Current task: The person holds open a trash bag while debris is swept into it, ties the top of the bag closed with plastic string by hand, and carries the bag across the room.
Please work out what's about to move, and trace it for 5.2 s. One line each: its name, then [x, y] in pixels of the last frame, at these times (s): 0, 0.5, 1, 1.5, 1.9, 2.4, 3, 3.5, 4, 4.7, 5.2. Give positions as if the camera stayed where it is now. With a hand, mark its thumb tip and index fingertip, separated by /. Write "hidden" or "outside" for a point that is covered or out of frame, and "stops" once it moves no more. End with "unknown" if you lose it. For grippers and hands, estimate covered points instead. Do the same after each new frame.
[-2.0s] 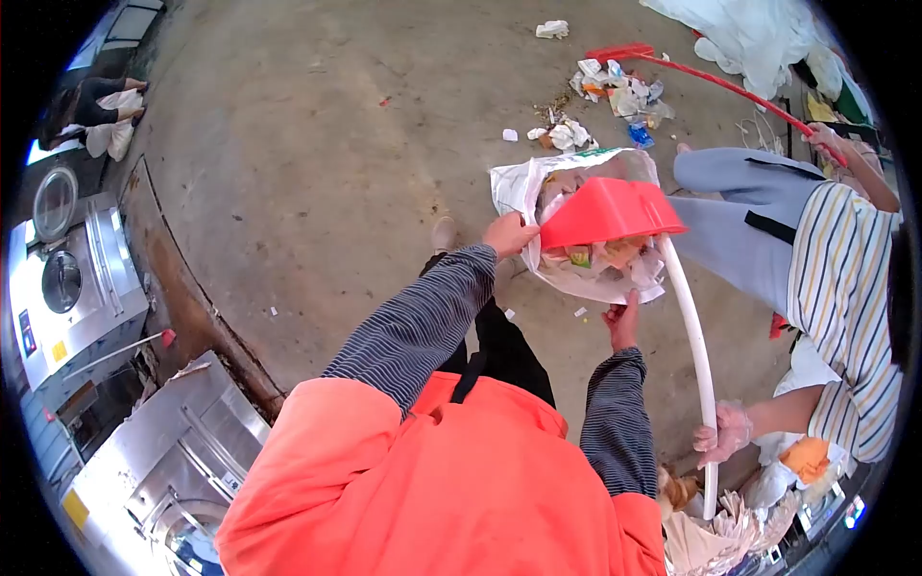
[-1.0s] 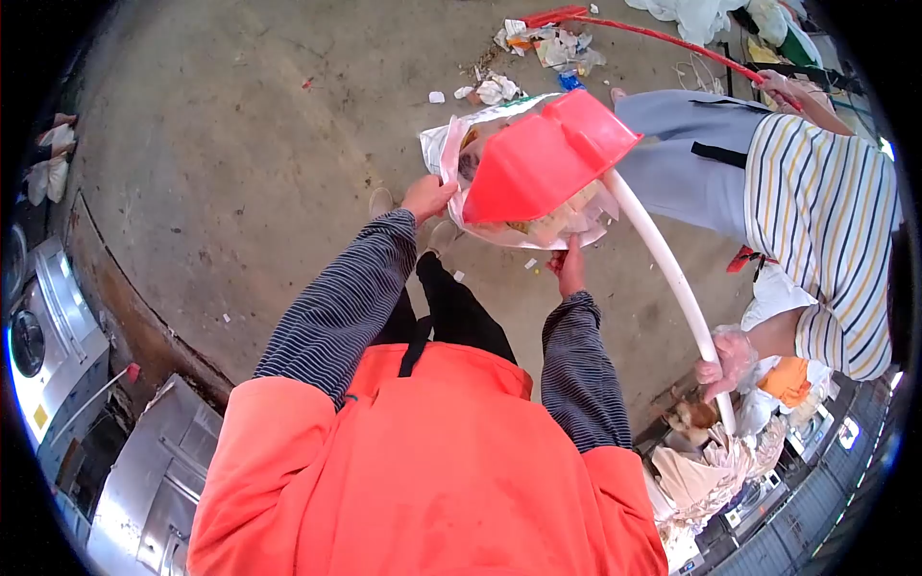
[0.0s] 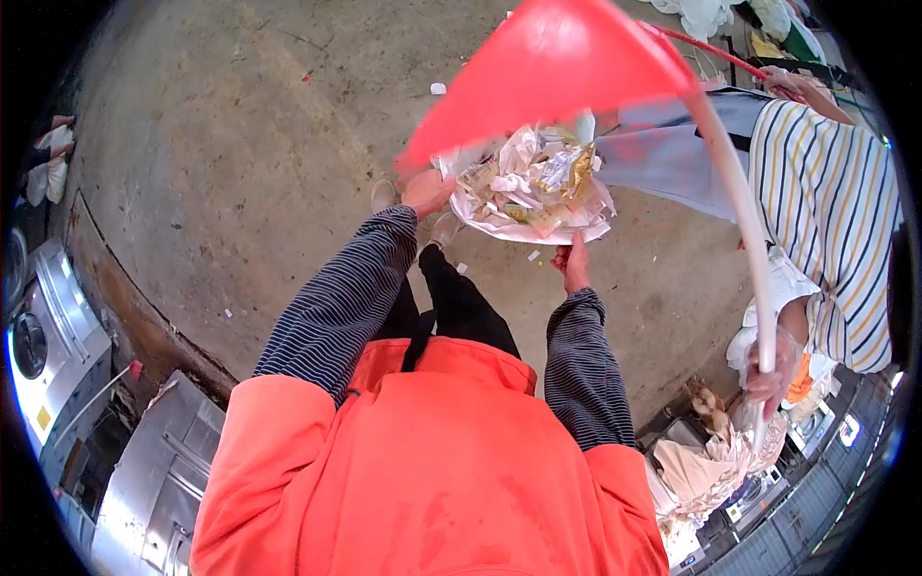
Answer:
white woven trash sack with green label: [526, 180] [490, 165] [483, 157] [498, 160] [485, 192] [524, 126] [515, 116] [498, 127] [502, 132] [511, 140] [502, 142]
left hand: [453, 174]/[444, 192] [421, 181]/[413, 193] [400, 179]/[396, 193] [418, 167]/[403, 183] [409, 207]/[390, 219] [415, 119]/[411, 141] [416, 111]/[408, 137] [416, 145]/[406, 174] [302, 164]/[304, 179] [238, 219]/[237, 230] [299, 153]/[297, 160]
right hand: [577, 230]/[562, 244] [537, 232]/[534, 247] [533, 246]/[533, 265] [543, 236]/[535, 256] [524, 266]/[518, 285] [598, 196]/[579, 196] [579, 172]/[563, 187] [536, 190]/[529, 214] [495, 208]/[478, 231] [497, 218]/[482, 222] [476, 202]/[464, 215]

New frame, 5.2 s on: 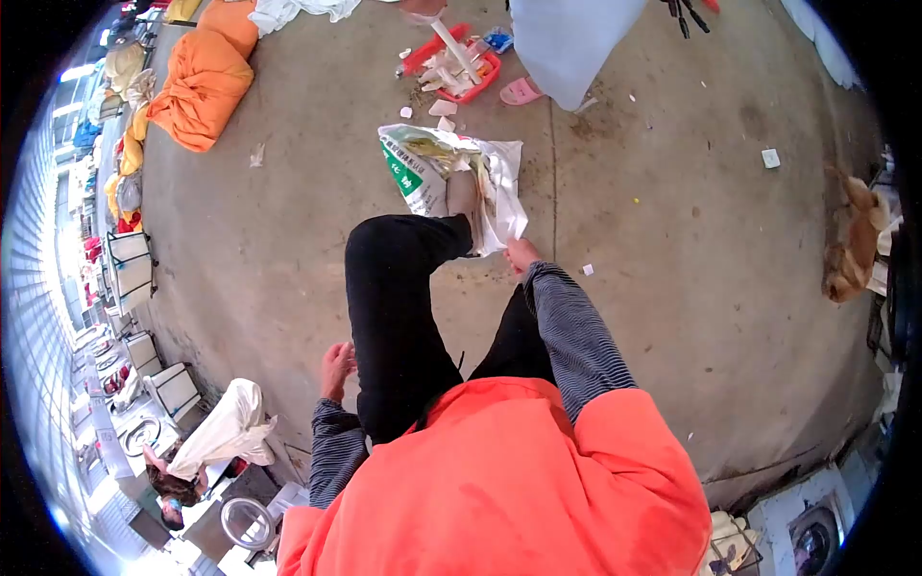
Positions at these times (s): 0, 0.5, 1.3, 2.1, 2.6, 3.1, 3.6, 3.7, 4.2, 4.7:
white woven trash sack with green label: [464, 184] [468, 196] [458, 185] [442, 191] [417, 197] [395, 193] [412, 180] [409, 184] [431, 167] [420, 167]
left hand: [347, 345]/[353, 346] [378, 344]/[382, 343] [398, 392]/[405, 392] [411, 210]/[401, 219] [391, 271]/[398, 267] [358, 249]/[364, 245] [359, 184]/[361, 180] [355, 182]/[357, 177] [365, 191]/[371, 192] [362, 204]/[364, 204]
right hand: [501, 239]/[507, 255] [527, 250]/[535, 261] [508, 237]/[513, 255] [491, 250]/[501, 267] [480, 226]/[491, 245] [478, 182]/[485, 203] [499, 152]/[499, 165] [500, 144]/[499, 157] [505, 145]/[508, 154] [496, 153]/[498, 164]

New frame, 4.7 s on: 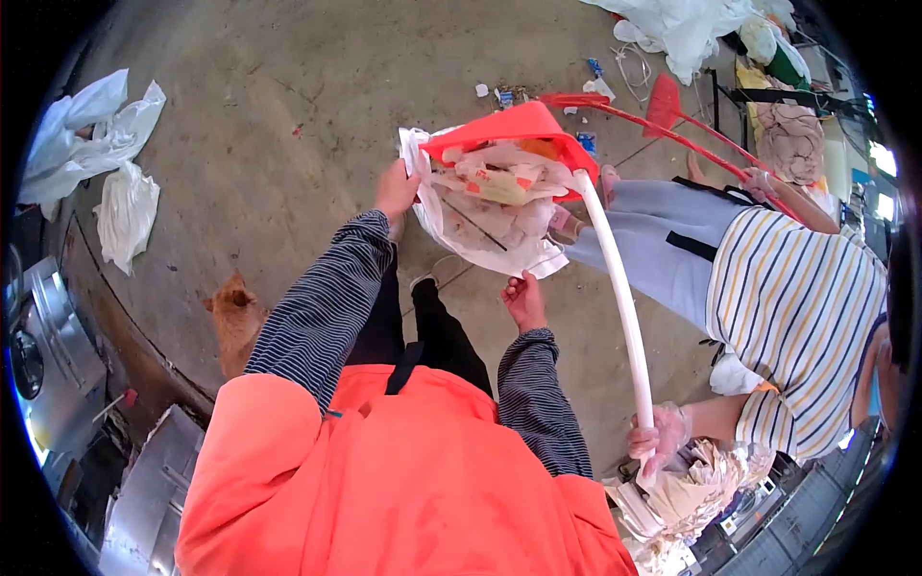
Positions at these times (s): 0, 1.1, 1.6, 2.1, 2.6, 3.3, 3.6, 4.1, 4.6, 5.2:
white woven trash sack with green label: [483, 216] [436, 228] [430, 231] [445, 208] [444, 204] [441, 204] [442, 205] [441, 205] [443, 204] [434, 186]
left hand: [415, 176]/[412, 172] [374, 210]/[365, 219] [364, 218]/[360, 231] [354, 217]/[366, 212] unknown
right hand: [526, 270]/[519, 277] [477, 276]/[469, 284] [468, 284]/[458, 296] [463, 289]/[452, 300] [458, 292]/[448, 305] [460, 294]/[450, 306] [461, 294]/[450, 305] [460, 294]/[451, 305] [487, 268]/[482, 290] [481, 240]/[479, 256]

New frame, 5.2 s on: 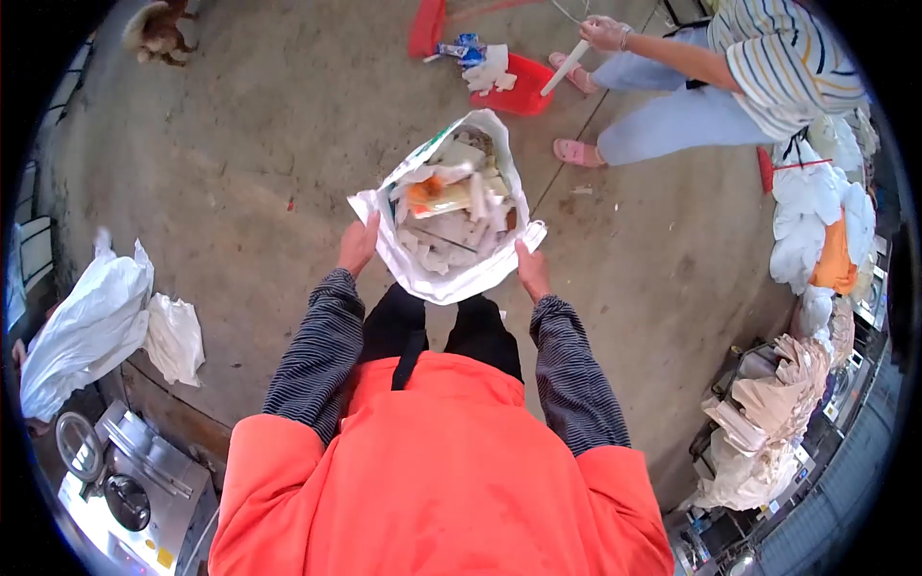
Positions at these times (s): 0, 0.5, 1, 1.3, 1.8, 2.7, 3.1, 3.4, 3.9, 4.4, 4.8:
white woven trash sack with green label: [449, 210] [428, 195] [416, 195] [416, 195] [416, 195] [416, 195] [416, 195] [416, 195] [423, 187] [409, 181] [402, 206]
left hand: [374, 215]/[372, 240] [344, 218]/[349, 243] [358, 249]/[364, 232] unknown
right hand: [515, 242]/[519, 256] [518, 225]/[510, 236] [504, 252]/[498, 267] [516, 277]/[511, 288] [525, 304]/[519, 310] [591, 341]/[591, 351] [557, 275]/[551, 285] [497, 246]/[488, 249] [466, 237]/[459, 254] [486, 236]/[480, 250] [486, 239]/[484, 257]

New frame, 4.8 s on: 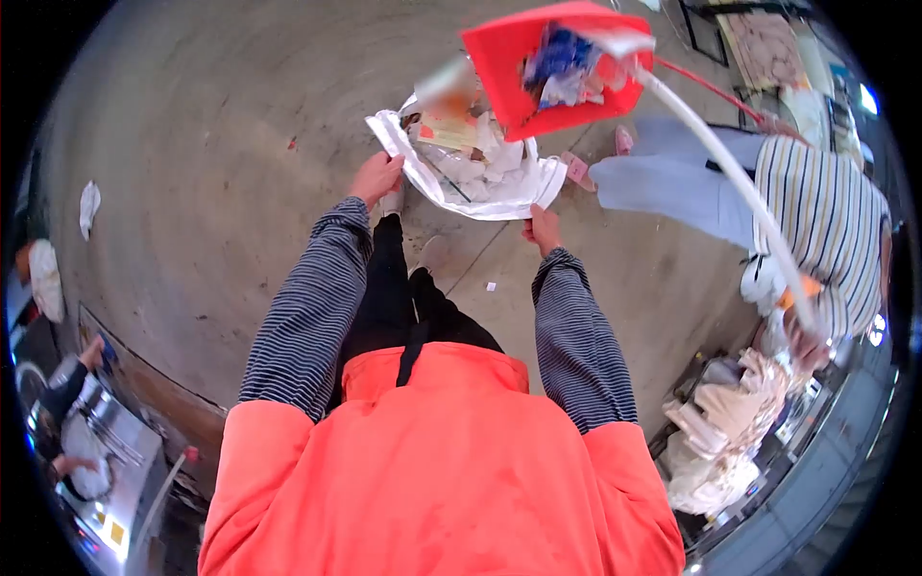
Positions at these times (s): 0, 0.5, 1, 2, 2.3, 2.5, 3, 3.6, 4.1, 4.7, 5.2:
white woven trash sack with green label: [464, 156] [472, 162] [474, 164] [463, 146] [467, 134] [457, 163] [465, 146] [513, 70] [478, 114] [562, 66] [585, 82]
left hand: [398, 155]/[398, 169] [399, 166]/[399, 170] [400, 155]/[401, 170] [387, 159]/[383, 181] [390, 137]/[378, 156] [371, 183]/[357, 203] [379, 150]/[362, 177] [424, 63]/[424, 92] [400, 127]/[387, 155] [520, 29]/[514, 47] [550, 27]/[535, 41]
right hand: [532, 205]/[526, 222] [532, 202]/[526, 219] [533, 201]/[526, 221] [519, 220]/[518, 237] [535, 181]/[537, 203] [523, 227]/[522, 249] [530, 203]/[518, 225] [607, 123]/[589, 134] [548, 152]/[540, 171] [635, 107]/[618, 114] [669, 119]/[644, 130]

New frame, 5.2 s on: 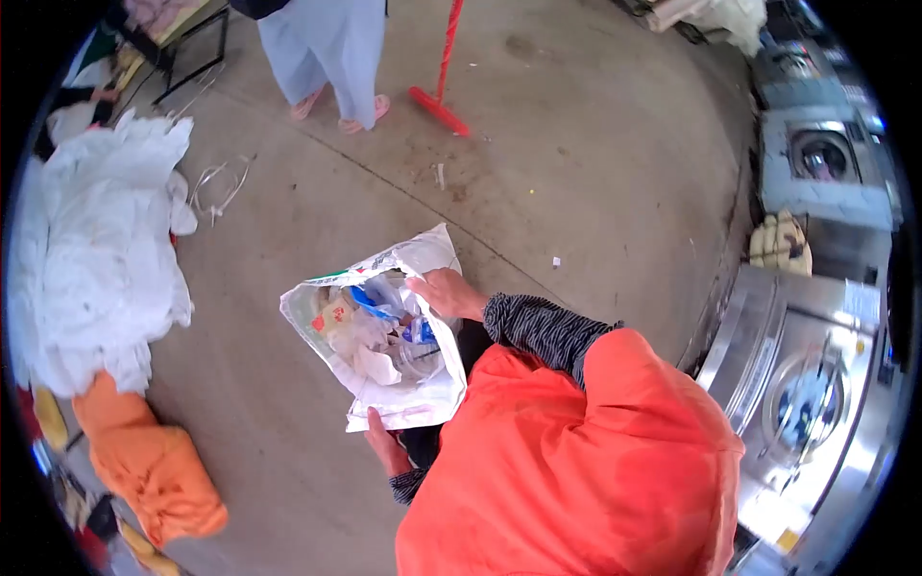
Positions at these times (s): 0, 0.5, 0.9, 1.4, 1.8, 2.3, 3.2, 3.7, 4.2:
white woven trash sack with green label: [382, 328] [392, 314] [377, 307] [366, 325] [349, 302] [343, 292] [344, 314] stops
knotted white plastic string: [217, 190] [217, 190] [217, 190] [217, 190] [217, 190] [311, 126] [370, 117] [413, 45] [364, 16]
left hand: [369, 409]/[377, 403] [375, 410]/[371, 403] [374, 406]/[382, 406] [465, 380]/[463, 384] [474, 264]/[454, 282] [458, 256]/[437, 270] [412, 138]/[408, 148] [431, 37]/[426, 44] outside
right hand: [412, 282]/[430, 303] [500, 257]/[503, 281] [467, 237]/[478, 253] [414, 157]/[425, 171] [321, 160]/[325, 159] [340, 129]/[344, 133] [422, 97]/[424, 106] [474, 16]/[484, 35] unknown

